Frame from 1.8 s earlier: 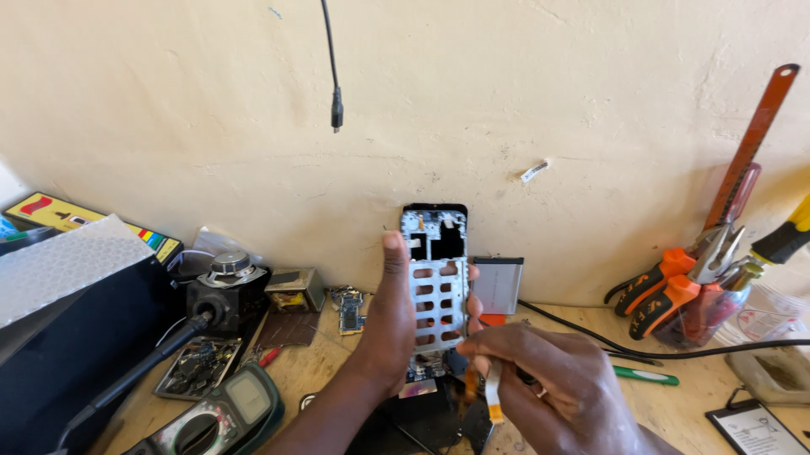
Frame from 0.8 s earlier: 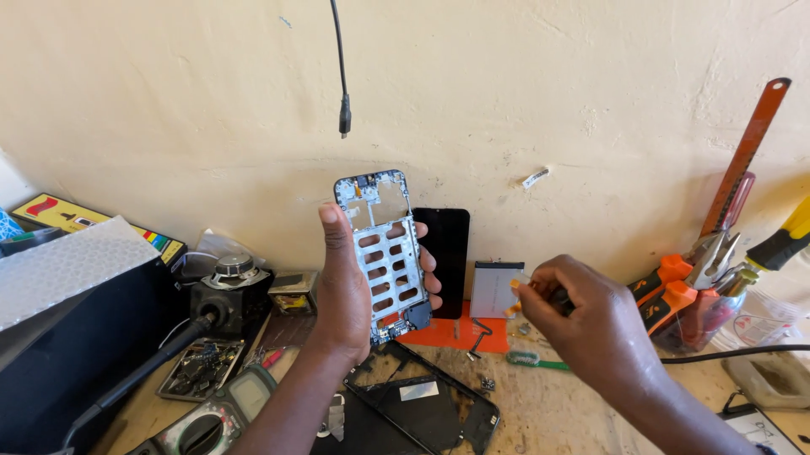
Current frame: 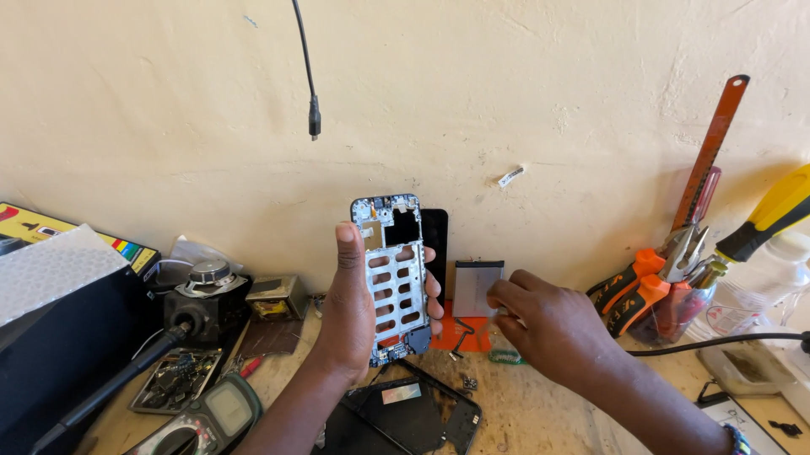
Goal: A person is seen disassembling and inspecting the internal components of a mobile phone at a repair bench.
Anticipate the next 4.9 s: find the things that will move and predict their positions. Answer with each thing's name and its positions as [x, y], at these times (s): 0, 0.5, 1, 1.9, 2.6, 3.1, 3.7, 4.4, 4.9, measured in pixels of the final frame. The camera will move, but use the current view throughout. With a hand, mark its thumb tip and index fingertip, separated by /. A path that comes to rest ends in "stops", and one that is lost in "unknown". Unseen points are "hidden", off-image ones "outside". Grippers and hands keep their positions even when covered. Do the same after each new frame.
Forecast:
silver phone midframe: [394, 279] [393, 282] [405, 293] [439, 308] [436, 306] [422, 306] [418, 302] [424, 303] [431, 305]
black speaker module: [418, 340] [430, 341] [440, 352] [449, 349] [464, 384] hidden hidden hidden [449, 413]
small charging port circuit board: [390, 354] [401, 354] [411, 367] [431, 392] hidden hidden hidden hidden hidden
left hand: [337, 231]/[436, 256] [330, 231]/[437, 253] [340, 235]/[447, 263] [397, 248]/[481, 296] [399, 253]/[473, 299] [379, 256]/[450, 283] [372, 256]/[444, 279] [382, 260]/[452, 282] [393, 265]/[460, 290]
right hand: [499, 315]/[494, 304] [500, 291]/[497, 287] [436, 374]/[440, 329] [460, 356]/[436, 333] [434, 376]/[435, 378] [429, 368]/[423, 376] [430, 367]/[421, 373] [433, 370]/[429, 376] [439, 381]/[440, 385]

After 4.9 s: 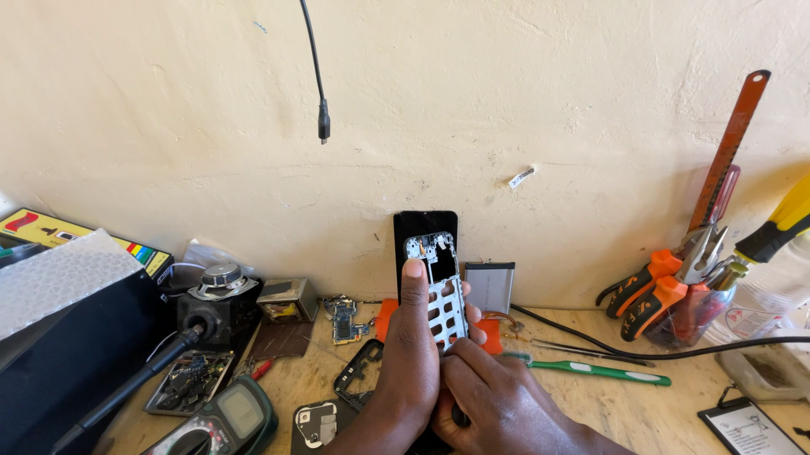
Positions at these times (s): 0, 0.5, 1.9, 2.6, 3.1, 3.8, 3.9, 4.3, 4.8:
silver phone midframe: [442, 307] [445, 308] [441, 306] [442, 307] [441, 305] [432, 302] [433, 302] [441, 303] [425, 301]
black speaker module: [461, 416] [461, 415] [464, 414] [463, 416] [465, 411] [476, 388] [476, 394] [469, 406] [533, 327]
left hand: [403, 266]/[471, 292] [405, 269]/[476, 293] [394, 273]/[470, 286] [397, 280]/[469, 287] [396, 278]/[468, 286] [382, 256]/[464, 277] [384, 257]/[466, 279] [393, 264]/[478, 282] [365, 250]/[463, 266]
right hand: [450, 383]/[451, 388] [445, 387]/[452, 388] [451, 387]/[454, 387] [452, 394]/[452, 385] [449, 392]/[451, 381] [458, 370]/[456, 379] [456, 371]/[457, 382] [457, 374]/[450, 381] [498, 323]/[490, 329]

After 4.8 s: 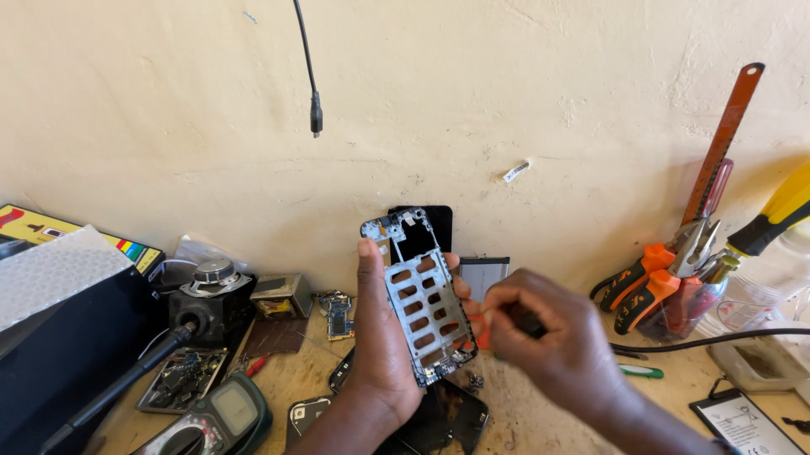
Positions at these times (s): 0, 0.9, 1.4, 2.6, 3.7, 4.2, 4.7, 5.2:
silver phone midframe: [420, 297] [410, 287] [414, 287] [426, 289] [405, 284] [420, 293] [443, 295] [404, 285]
left hand: [360, 246]/[458, 262] [348, 238]/[447, 254] [351, 236]/[456, 251] [361, 237]/[475, 256] [336, 242]/[445, 244] [367, 276]/[444, 258] [408, 286]/[468, 264] [336, 238]/[442, 244]
right hand: [493, 318]/[485, 324] [519, 286]/[510, 288] [531, 280]/[523, 264] [513, 304]/[502, 286] [454, 355]/[454, 340] [463, 344]/[452, 346] [465, 344]/[456, 349] [463, 350]/[457, 334]

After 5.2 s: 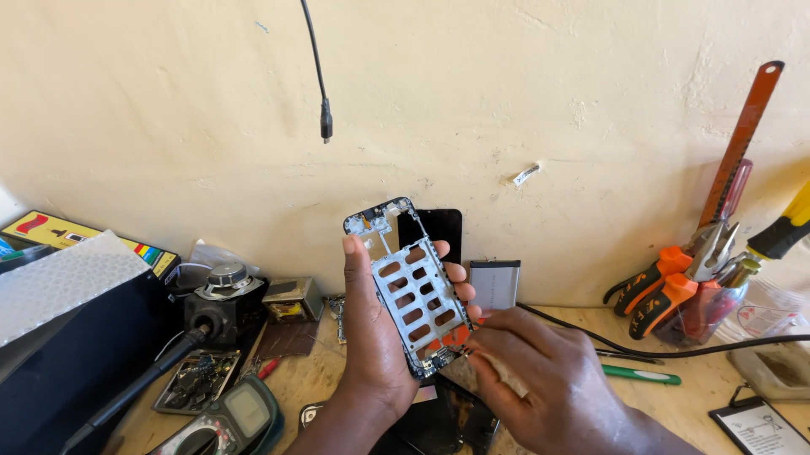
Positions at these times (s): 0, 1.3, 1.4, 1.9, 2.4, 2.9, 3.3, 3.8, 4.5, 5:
silver phone midframe: [410, 288] [438, 300] [440, 300] [432, 299] [438, 300] [434, 305] [438, 308] [447, 309] [554, 324] [554, 312]
small charging port circuit board: [438, 360] hidden hidden hidden hidden hidden hidden [462, 391] [542, 402] [526, 394]
left hand: [342, 241]/[449, 248] [392, 286]/[464, 266] [393, 287]/[466, 267] [381, 279]/[461, 265] [387, 280]/[465, 269] [380, 275]/[466, 272] [387, 270]/[473, 278] [394, 261]/[486, 282] [549, 302]/[584, 320] [542, 296]/[572, 321]
right hand: [470, 354]/[464, 337] [466, 354]/[461, 355] [471, 350]/[464, 359] [468, 347]/[461, 350] [479, 345]/[463, 358] [475, 349]/[462, 357] [485, 358]/[468, 367] [483, 353]/[473, 360] [448, 310]/[463, 312] [404, 324]/[405, 337]

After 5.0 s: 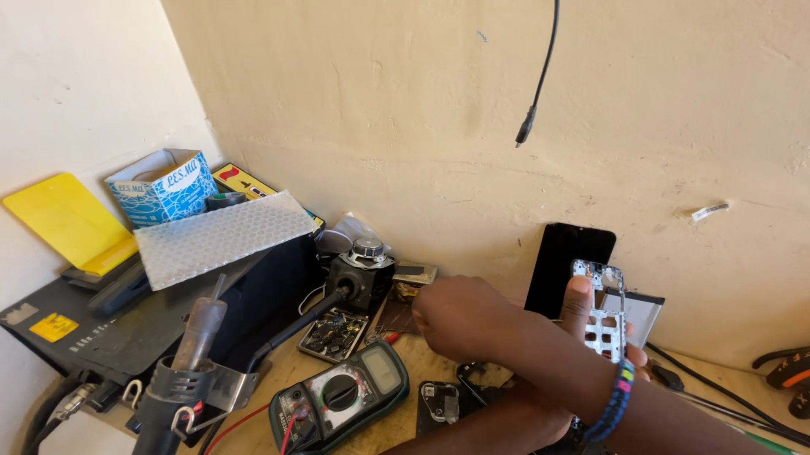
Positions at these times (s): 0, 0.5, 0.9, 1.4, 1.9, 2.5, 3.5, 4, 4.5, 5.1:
silver phone midframe: [602, 326] [560, 328] [473, 291] [458, 290] [434, 280] stops
green-handled screwdriver: hidden [673, 192] [637, 245] [597, 305] [560, 361] [554, 362] [528, 359] [534, 345] stops
small charging port circuit board: [572, 407] [556, 398] [491, 364] [475, 361] [460, 347] stops
left hand: [590, 309]/[622, 336] [536, 266]/[592, 311] [415, 241]/[512, 258] [396, 239]/[500, 256] [378, 236]/[469, 246] [378, 236]/[469, 246] [388, 241]/[468, 249] stops
right hand: [445, 327]/[445, 340] [618, 168]/[594, 169] [542, 339]/[534, 324] [567, 342]/[556, 313] [553, 368]/[574, 343] [552, 370]/[565, 348] [533, 369]/[513, 337] [528, 365]/[524, 320] [543, 344]/[539, 325] [522, 365]/[539, 319]

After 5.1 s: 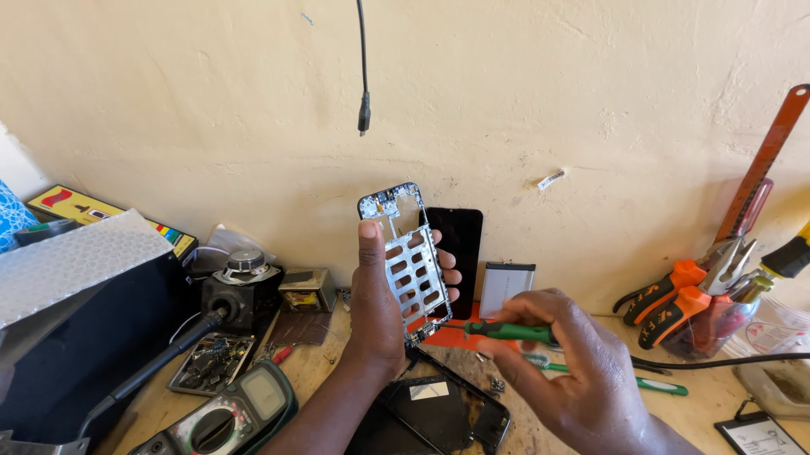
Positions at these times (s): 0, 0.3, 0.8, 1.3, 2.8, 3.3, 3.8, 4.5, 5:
silver phone midframe: [410, 267] [411, 267] [440, 292] [468, 339] [437, 290] [443, 294] [442, 293] [456, 298] [457, 289]
green-handled screwdriver: [502, 331] [505, 334] [549, 333] [551, 337] hidden hidden hidden [563, 338] [575, 312]
small charging port circuit board: [427, 330] [426, 332] [414, 363] [425, 398] [449, 364] [451, 366] [459, 368] [500, 317] [517, 298]
left hand: [362, 228]/[441, 235] [364, 228]/[442, 235] [426, 231]/[484, 296] [480, 265]/[511, 347] [379, 228]/[477, 260] [388, 229]/[482, 265] [395, 231]/[483, 263] [473, 283]/[475, 275] [498, 313]/[495, 286]
right hand: [490, 350]/[507, 305] [497, 343]/[499, 312] [540, 330]/[539, 324] [543, 332]/[535, 333] [459, 367]/[461, 345] [465, 366]/[458, 356] [467, 372]/[470, 348] [519, 316]/[503, 303] [533, 299]/[523, 292]

